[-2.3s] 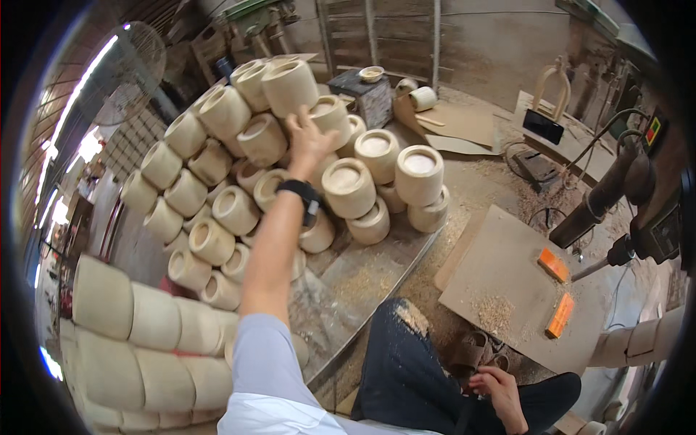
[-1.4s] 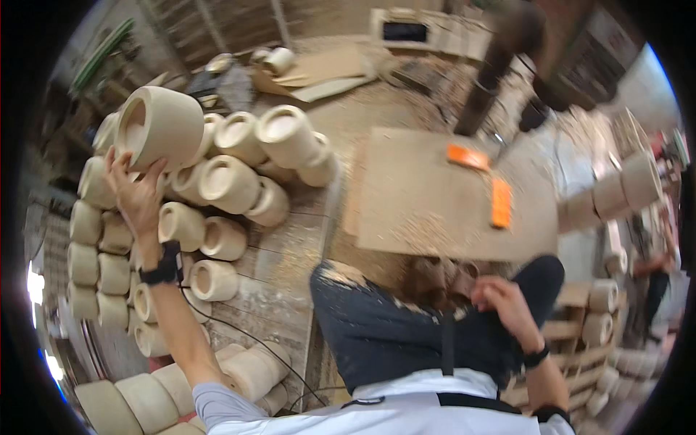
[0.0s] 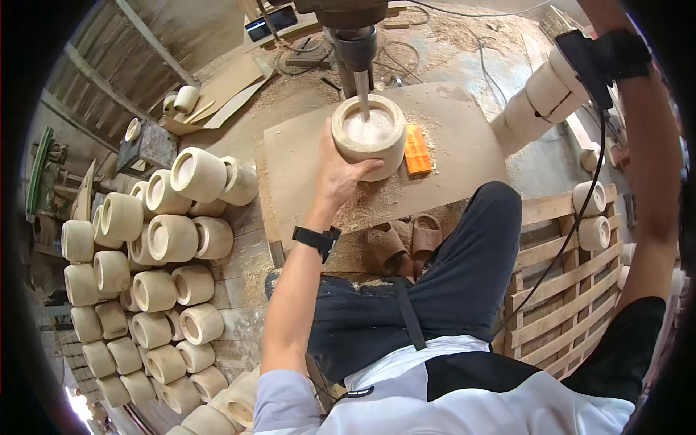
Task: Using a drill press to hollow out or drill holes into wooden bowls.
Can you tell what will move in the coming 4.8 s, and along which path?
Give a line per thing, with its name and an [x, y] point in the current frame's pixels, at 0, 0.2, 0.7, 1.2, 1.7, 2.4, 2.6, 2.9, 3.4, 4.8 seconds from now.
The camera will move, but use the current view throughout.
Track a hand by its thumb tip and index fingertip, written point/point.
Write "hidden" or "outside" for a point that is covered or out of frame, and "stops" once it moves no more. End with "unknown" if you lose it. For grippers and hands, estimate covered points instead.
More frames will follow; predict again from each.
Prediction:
round pale wooden bowl: [369, 135] [365, 136] [354, 135] [358, 144] [360, 130] [350, 138] [351, 137] [354, 138] [343, 142] [363, 132]
left hand: [390, 167]/[355, 120] [375, 166]/[340, 124] [371, 160]/[333, 119] [378, 168]/[331, 131] [369, 150]/[341, 104] [352, 146]/[313, 117] [354, 148]/[313, 119] [356, 149]/[313, 118] [346, 154]/[296, 125] [383, 159]/[345, 117]

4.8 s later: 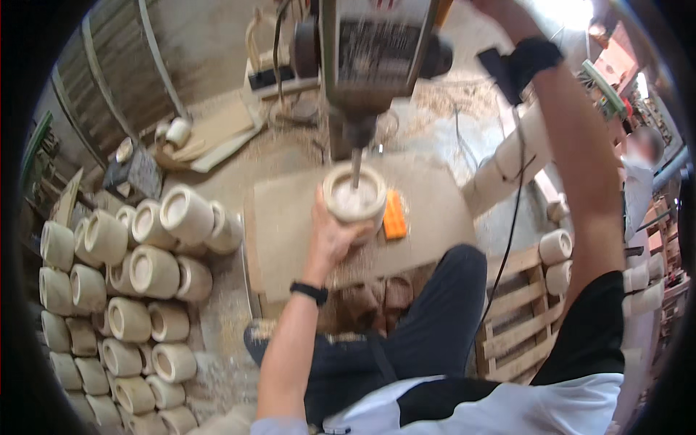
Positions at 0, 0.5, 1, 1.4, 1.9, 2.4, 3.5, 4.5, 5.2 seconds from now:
orange-brown drill press feed lever: [443, 12] [458, 35] [478, 72] [498, 122] [478, 128] [457, 130] hidden hidden hidden
left hand: [370, 224]/[340, 182] [376, 218]/[332, 182] [373, 217]/[320, 181] stops

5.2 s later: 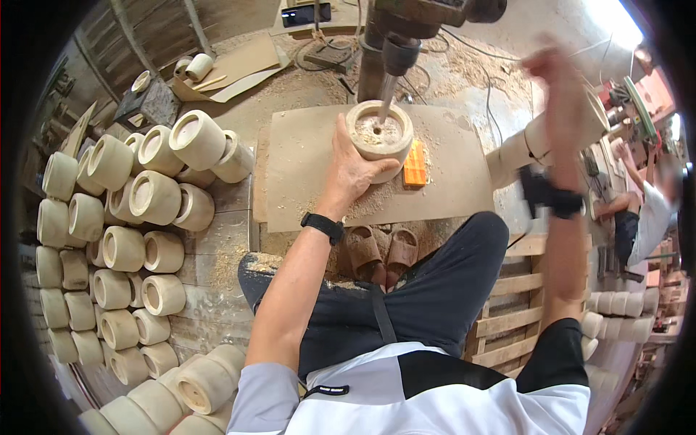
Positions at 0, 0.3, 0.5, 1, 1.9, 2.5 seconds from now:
round pale wooden bowl: [380, 137] [385, 136] [382, 164] [318, 257] [174, 400] [176, 403]
left hand: [396, 165]/[338, 114] [404, 169]/[359, 106] [396, 177]/[338, 144] [311, 292]/[272, 259] [186, 402]/[176, 422] [164, 216]/[133, 215]
right hand: [548, 56]/[533, 43] [410, 148]/[400, 138] [420, 169]/[408, 156] [368, 230]/[353, 198] [340, 269]/[330, 264] [362, 270]/[352, 265]

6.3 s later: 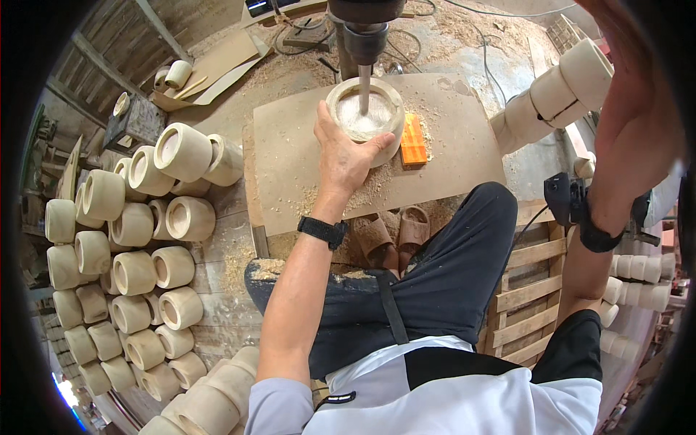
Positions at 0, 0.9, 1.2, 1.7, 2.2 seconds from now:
orange-brown drill press feed lever: hidden [559, 37] [550, 36] [552, 36] [525, 21]

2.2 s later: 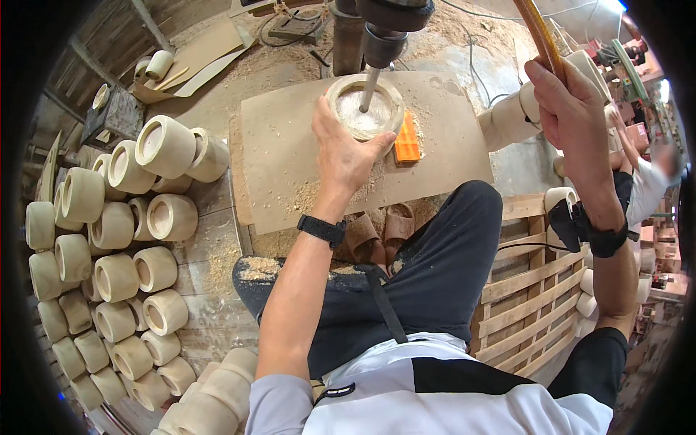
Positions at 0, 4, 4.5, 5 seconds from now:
round pale wooden bowl: [365, 114] [367, 113] [358, 114] [377, 169]
orange-brown drill press feed lever: [541, 39] [569, 23] hidden hidden
left hand: [388, 138]/[323, 96] [392, 138]/[324, 93] [382, 149]/[310, 100] [351, 169]/[331, 161]
right hand: [530, 64]/[521, 65] [624, 93]/[607, 77] [459, 25]/[439, 21] [420, 157]/[409, 137]

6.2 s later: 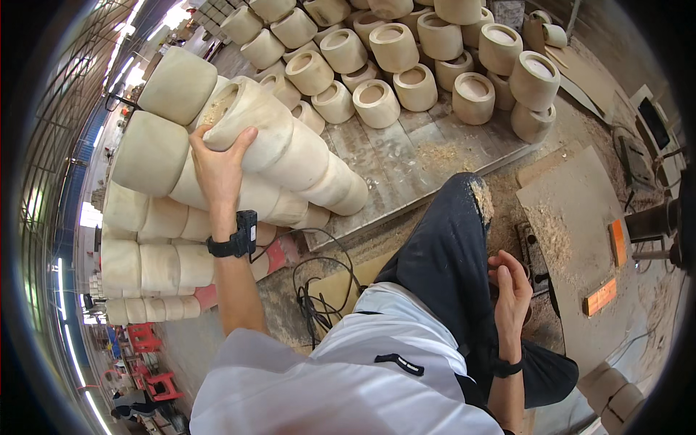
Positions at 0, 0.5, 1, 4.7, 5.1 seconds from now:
round pale wooden bowl: [239, 115] [240, 120] [240, 136] hidden hidden
round pale wooden bowl: [393, 47] [393, 47] [393, 47] [611, 255] [612, 254]
left hand: [253, 129]/[210, 126] [250, 137]/[207, 126] [422, 69]/[390, 41] [603, 275]/[621, 226] [607, 277]/[624, 228]
right hand: [503, 268]/[499, 254] [488, 272]/[481, 262] [503, 291]/[499, 283] unknown

